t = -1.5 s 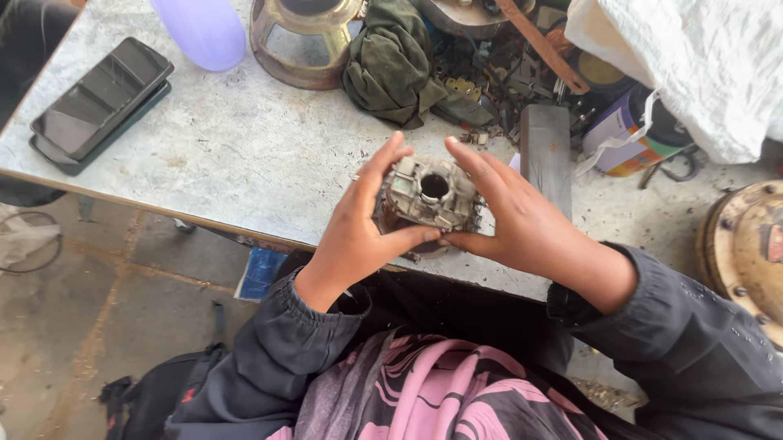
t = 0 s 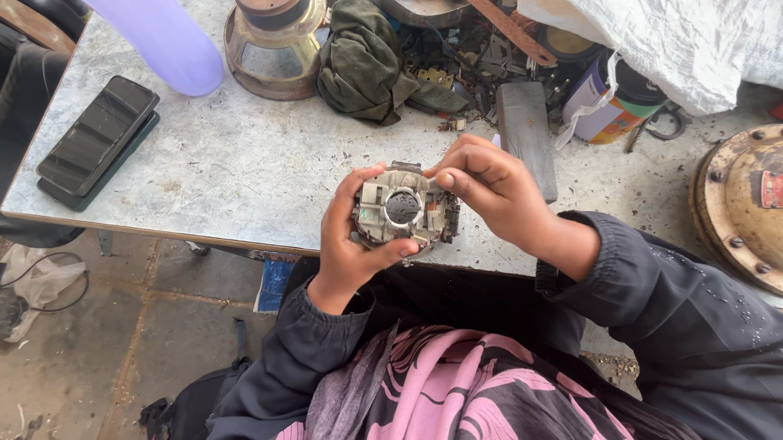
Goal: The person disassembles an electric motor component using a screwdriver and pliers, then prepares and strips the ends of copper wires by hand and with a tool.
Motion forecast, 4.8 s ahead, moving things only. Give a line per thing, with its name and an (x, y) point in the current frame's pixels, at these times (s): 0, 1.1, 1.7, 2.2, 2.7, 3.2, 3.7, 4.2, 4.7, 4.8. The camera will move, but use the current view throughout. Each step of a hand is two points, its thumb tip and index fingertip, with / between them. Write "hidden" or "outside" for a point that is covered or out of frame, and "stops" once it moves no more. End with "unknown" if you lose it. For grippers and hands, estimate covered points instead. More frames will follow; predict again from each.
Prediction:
long yellow screwdriver with green handle: hidden hidden outside outside outside (722, 361) (396, 287) (278, 314) (351, 349) (353, 355)
left hand: (416, 248)/(379, 170) (362, 352)/(335, 239) outside/(404, 393) outside outside (334, 330)/(304, 291) (425, 340)/(438, 274) (246, 335)/(232, 276) (298, 362)/(320, 319) (297, 366)/(321, 323)
right hand: (440, 178)/(439, 183) (457, 191)/(474, 180) (563, 227)/(581, 208) outside outside (692, 391)/(714, 336) (493, 350)/(499, 311) (505, 300)/(507, 264) (479, 321)/(485, 287) (481, 322)/(485, 286)

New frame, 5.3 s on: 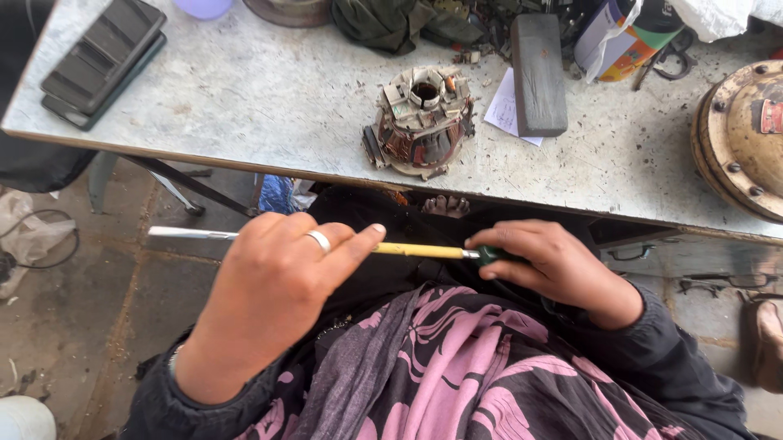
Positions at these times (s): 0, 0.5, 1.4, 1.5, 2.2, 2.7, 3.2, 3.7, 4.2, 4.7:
motor component with copper windings: (421, 122) (421, 122) (421, 124) (404, 121) (412, 117) (407, 118) (406, 119) (400, 118) (394, 113) (397, 108)
long yellow screwdriver with green handle: (398, 248) (446, 260) (570, 166) (569, 176) (537, 180) (540, 184) (516, 183) (475, 201) (478, 207) (523, 188)
left hand: (339, 262)/(372, 225) (415, 260)/(428, 246) (435, 133)/(415, 73) (408, 134)/(404, 74) (427, 111)/(401, 123) (409, 124)/(399, 63) (401, 121)/(404, 70) (396, 108)/(397, 68) (417, 117)/(388, 57) (421, 122)/(417, 112)
right hand: (484, 280)/(473, 244) (511, 298)/(497, 263) (619, 240)/(611, 196) (621, 247)/(611, 200) (613, 249)/(585, 200) (664, 254)/(609, 203) (607, 263)/(574, 206) (507, 264)/(505, 225) (517, 263)/(498, 229) (580, 249)/(568, 208)

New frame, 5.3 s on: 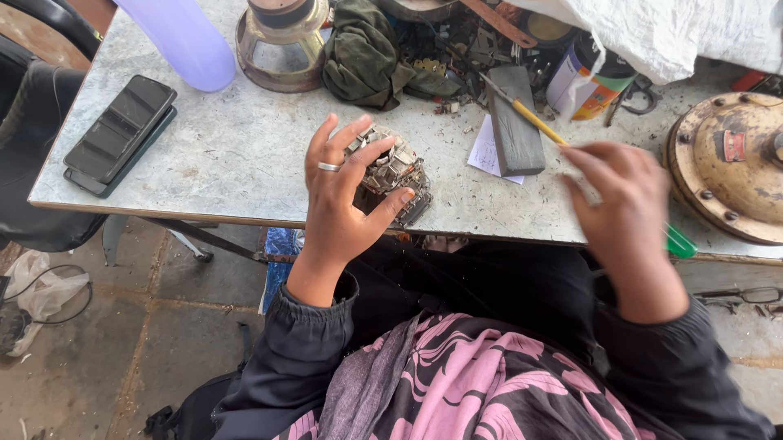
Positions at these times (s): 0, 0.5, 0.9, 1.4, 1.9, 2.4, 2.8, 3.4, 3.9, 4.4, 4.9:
motor component with copper windings: (389, 175) (391, 176) (397, 178) (391, 165) (393, 167) (390, 167) (398, 169) (409, 171) (399, 173) (399, 173) (390, 177)
long yellow screwdriver with green handle: (557, 138) (579, 156) (579, 156) (579, 156) (579, 156) (585, 158) (520, 229) (510, 237) (502, 266) (450, 264) (462, 250)
small copper coil: hidden hidden hidden (426, 191) (425, 192) (410, 196) (387, 188) (389, 192) (368, 199) (237, 80) (237, 80)
left hand: (413, 191)/(390, 145) (403, 183)/(392, 148) (408, 183)/(401, 146) (425, 202)/(415, 183) (415, 194)/(410, 191) (412, 197)/(402, 187) (406, 187)/(396, 179) (414, 193)/(417, 182) (402, 195)/(394, 191) (411, 214)/(390, 200) (408, 218)/(378, 144)
right hand: (559, 174)/(563, 148) (421, 197)/(414, 179) (432, 201)/(431, 191) (446, 193)/(441, 184) (442, 202)/(439, 172) (606, 198)/(613, 172) (570, 277)/(558, 246) (547, 290)/(534, 264) (543, 303)/(532, 282) (484, 306)/(472, 297) (488, 286)/(491, 272)

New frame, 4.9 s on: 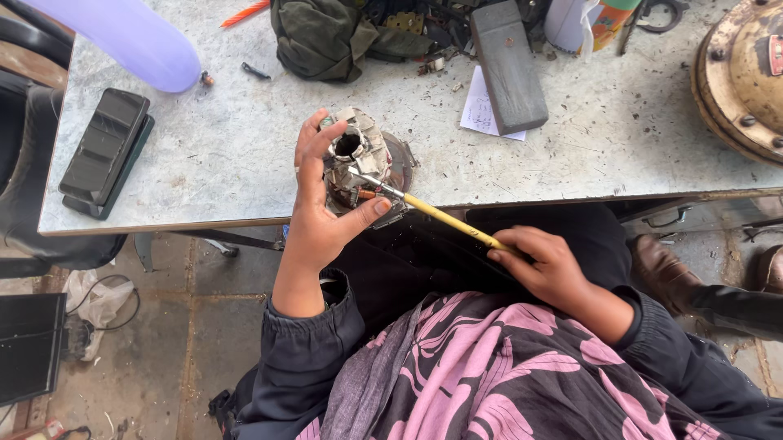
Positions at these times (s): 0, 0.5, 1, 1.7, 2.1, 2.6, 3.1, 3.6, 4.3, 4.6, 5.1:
long yellow screwdriver with green handle: (459, 225) (439, 225) (456, 238) (536, 225) (590, 120) (581, 105) stops
left hand: (391, 205)/(343, 132) (377, 197)/(331, 131) (384, 195)/(333, 132) (387, 196)/(326, 134) (388, 193)/(355, 174) (376, 195)/(376, 183) (376, 193)/(371, 186) (375, 202)/(371, 195) (373, 204)/(364, 176) (376, 201)/(381, 190) (391, 206)/(390, 190)
right hand: (493, 256)/(495, 241) (469, 257)/(465, 246) (505, 279)/(476, 281) (597, 279)/(582, 234) (630, 176)/(628, 145) (415, 200)/(399, 171) (409, 195)/(394, 180) (408, 189)/(399, 179) (392, 226)/(383, 192) (398, 216)/(406, 206) (414, 209)/(425, 197)

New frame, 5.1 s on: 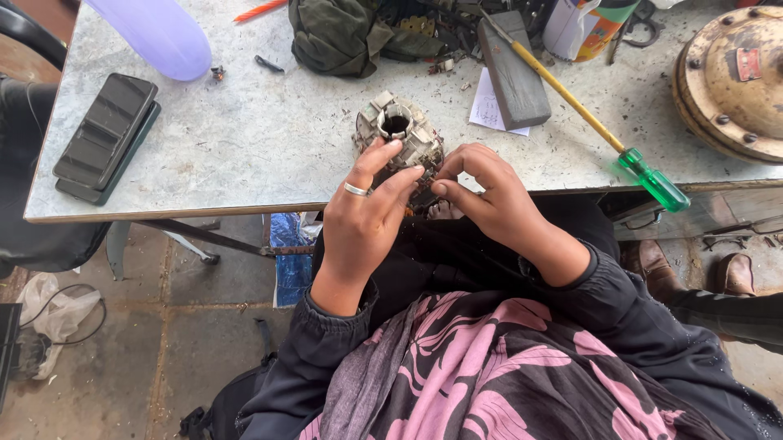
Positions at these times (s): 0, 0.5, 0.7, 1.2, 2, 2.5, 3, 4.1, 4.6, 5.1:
motor component with copper windings: (401, 145) (394, 142) (396, 141) (400, 135) (406, 133) (410, 130) (405, 134) (423, 134) (418, 135) (413, 136)
long yellow screwdriver with green handle: (579, 108) (579, 108) (579, 108) (579, 108) (606, 95) stops
left hand: (416, 184)/(419, 166) (425, 189)/(421, 176) (432, 184)/(427, 167) (419, 184)/(415, 175) (426, 197)/(419, 191) (432, 196)/(421, 185) (421, 194)/(406, 196) (429, 204)/(416, 189) unknown
right hand: (434, 191)/(444, 180) (444, 185)/(440, 169) (445, 183)/(441, 166) (448, 186)/(446, 165) (622, 122)/(612, 112) (449, 199)/(431, 173) (438, 193)/(427, 176) (704, 102)/(701, 80) outside outside

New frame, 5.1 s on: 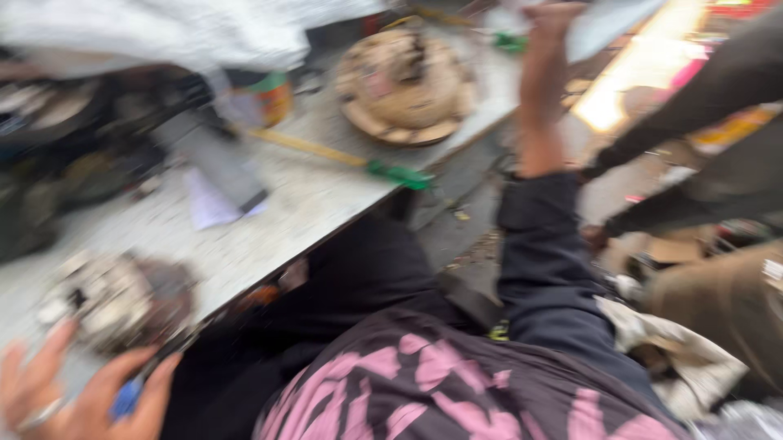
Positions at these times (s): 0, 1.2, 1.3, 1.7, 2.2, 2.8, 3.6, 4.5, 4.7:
motor component with copper windings: (120, 302) (59, 354) (59, 354) (65, 356) (62, 357) (57, 342) (73, 350) stops
pliers with pink-red handles: hidden (278, 335) (261, 334) (260, 336) (249, 329) (212, 354) (220, 366) (229, 373) (235, 366)
left hand: (172, 359)/(142, 356) (131, 395)/(102, 402) (131, 395)/(103, 404) (132, 395)/(107, 407) (133, 393)/(103, 396) (123, 384)/(98, 394) (127, 398)/(108, 407) stops
right hand: (534, 31)/(530, 14) (258, 347)/(286, 365) (250, 348)/(277, 369) (267, 318)/(272, 380) (270, 296)/(263, 368) (245, 326)/(232, 393) (251, 398)/(243, 407) (226, 401)/(198, 399) (230, 418)/(210, 400)

